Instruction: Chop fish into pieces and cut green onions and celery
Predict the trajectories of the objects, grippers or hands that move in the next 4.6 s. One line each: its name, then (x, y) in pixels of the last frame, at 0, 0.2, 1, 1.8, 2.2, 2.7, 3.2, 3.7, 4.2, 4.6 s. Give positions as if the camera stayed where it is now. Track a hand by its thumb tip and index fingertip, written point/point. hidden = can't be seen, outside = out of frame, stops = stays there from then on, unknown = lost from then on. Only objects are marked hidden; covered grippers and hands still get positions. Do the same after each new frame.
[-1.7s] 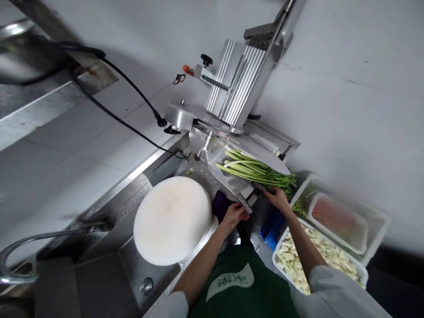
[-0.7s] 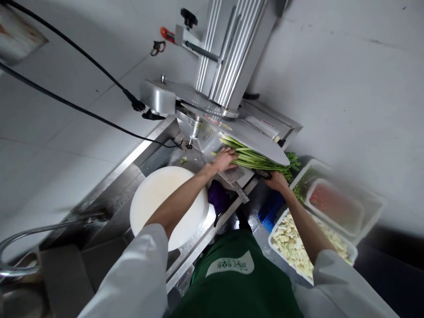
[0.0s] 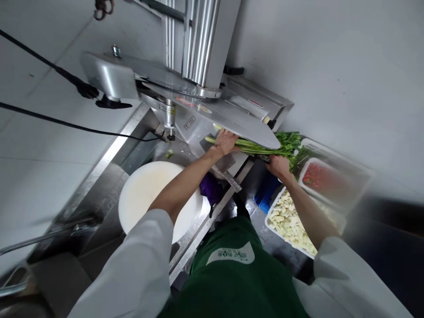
bunch of leafy celery: (264, 146) (261, 144) (257, 137) (269, 149) (207, 183) (166, 174) (171, 169) (161, 187) (107, 237) (34, 269)
bunch of green onions: (242, 146) (241, 142) (236, 133) (239, 149) (183, 189) (155, 182) (159, 179) (151, 202) (94, 245) (9, 265)
black-handled cleaver: (260, 157) (260, 154) (259, 151) (266, 167) (222, 192) (201, 176) (243, 160) (158, 131) (126, 144) (129, 140)
left hand: (210, 144)/(206, 135) (214, 139)/(207, 131) (211, 146)/(208, 127) (210, 166)/(207, 141) (154, 208)/(145, 186) (131, 206)/(123, 192) (134, 206)/(130, 188) (126, 240)/(125, 227) (66, 288)/(79, 270) (0, 287)/(20, 268)
right hand: (234, 161)/(237, 159) (235, 160)/(238, 157) (237, 162)/(242, 161) (242, 177)/(247, 179) (197, 207)/(201, 207) (186, 206)/(192, 204) (234, 216)/(242, 214) (152, 165)/(158, 160) (103, 200)/(106, 186) (9, 309)/(31, 295)

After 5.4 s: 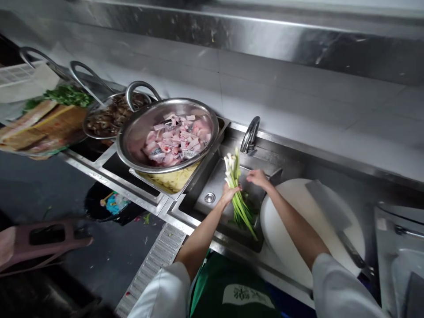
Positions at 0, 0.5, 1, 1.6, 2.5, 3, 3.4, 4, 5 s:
bunch of leafy celery: (238, 200) (230, 189) (234, 186) (252, 172) (235, 185) (232, 185) (231, 192) (261, 223) (270, 238)
bunch of green onions: (234, 185) (225, 171) (226, 170) (213, 180) (208, 183) stops
black-handled cleaver: (333, 214) (333, 214) (333, 214) (333, 214) (333, 214) (333, 214) (333, 214) (340, 236) (348, 269)
metal faucet lever: (251, 150) (251, 154) hidden hidden hidden hidden hidden (252, 170) (252, 170)
left hand: (209, 185)/(205, 182) (208, 175)/(205, 173) (208, 175)/(208, 171) (191, 176)/(190, 177) (213, 182)/(212, 177) (213, 187)/(210, 181) (208, 185)/(209, 180) (264, 216)/(265, 210) (269, 236)/(262, 218)
right hand: (213, 175)/(212, 172) (218, 159)/(219, 157) unknown

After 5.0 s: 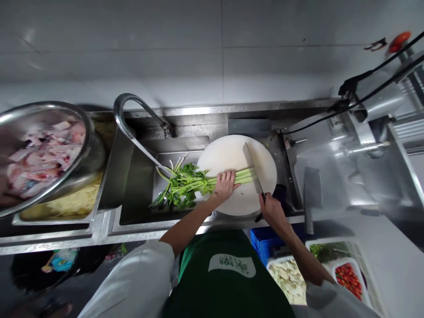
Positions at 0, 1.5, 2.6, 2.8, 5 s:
bunch of leafy celery: (209, 182) (206, 184) (180, 158) (176, 153) (158, 167)
black-handled cleaver: (253, 172) (265, 154) hidden hidden (190, 138)
celery end trimmings: (256, 174) (252, 166) outside outside hidden
left hand: (207, 181)/(201, 170) (217, 172)/(220, 170) unknown
right hand: (228, 194)/(231, 198) (235, 174)/(238, 172) unknown

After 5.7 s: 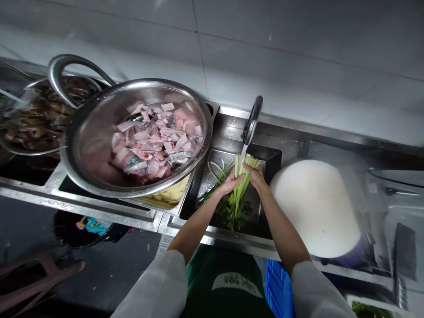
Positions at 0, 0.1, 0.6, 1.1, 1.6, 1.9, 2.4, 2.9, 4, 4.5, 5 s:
bunch of leafy celery: (240, 189) (239, 189) (233, 182) (232, 177) (232, 176) (232, 174) (234, 174) (237, 172) (235, 171) (235, 172) (223, 172)
left hand: (212, 173)/(210, 164) (213, 175)/(211, 165) (207, 174)/(204, 168) (206, 171)/(203, 167) (204, 170)/(203, 168) (207, 174)/(207, 166) (215, 180)/(208, 173) (211, 167)/(212, 163) (215, 166)/(211, 159) (214, 170)/(211, 164) (206, 172)/(203, 167)
right hand: (209, 161)/(212, 162) (208, 160)/(210, 162) (195, 164)/(201, 162) unknown

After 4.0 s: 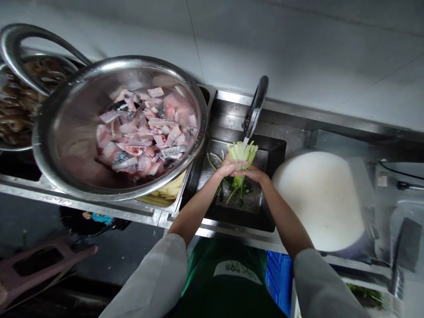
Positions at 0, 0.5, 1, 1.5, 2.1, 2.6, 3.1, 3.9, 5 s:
bunch of leafy celery: (240, 168) (239, 169) (226, 170) (230, 203) (325, 232) (323, 237) (329, 226) (331, 203) (331, 203)
black-handled cleaver: (363, 190) (363, 190) (363, 190) (363, 190) outside outside outside outside outside
metal faucet lever: hidden hidden (259, 131) (275, 139) stops
left hand: (217, 160)/(213, 152) (217, 164)/(213, 157) (207, 167)/(204, 161) (221, 174)/(223, 165) (276, 217)/(291, 194) (271, 208)/(266, 189) (274, 200)/(278, 184) (276, 207)/(272, 202) (273, 202)/(269, 203)
right hand: (202, 173)/(203, 171) (210, 164)/(209, 158) (225, 123)/(230, 129) (306, 225)/(303, 218) (314, 220)/(312, 213) (312, 243)/(307, 242) (327, 228)/(324, 224) (352, 232)/(351, 230) (336, 253)/(333, 249)

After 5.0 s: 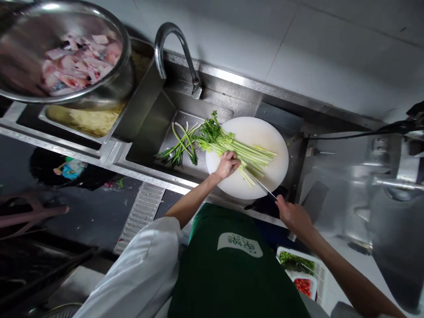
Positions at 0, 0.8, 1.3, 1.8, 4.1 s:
black-handled cleaver: (258, 182) (261, 189) (256, 179) (278, 190) (275, 157)
left hand: (207, 162)/(206, 164) (207, 161)/(207, 163) (207, 161)/(206, 164) (212, 162)/(212, 164) (215, 150)/(214, 156)
right hand: (245, 203)/(247, 202) (256, 215)/(254, 212) (248, 200)/(249, 199) (275, 214)/(276, 217) (276, 179)/(279, 182)

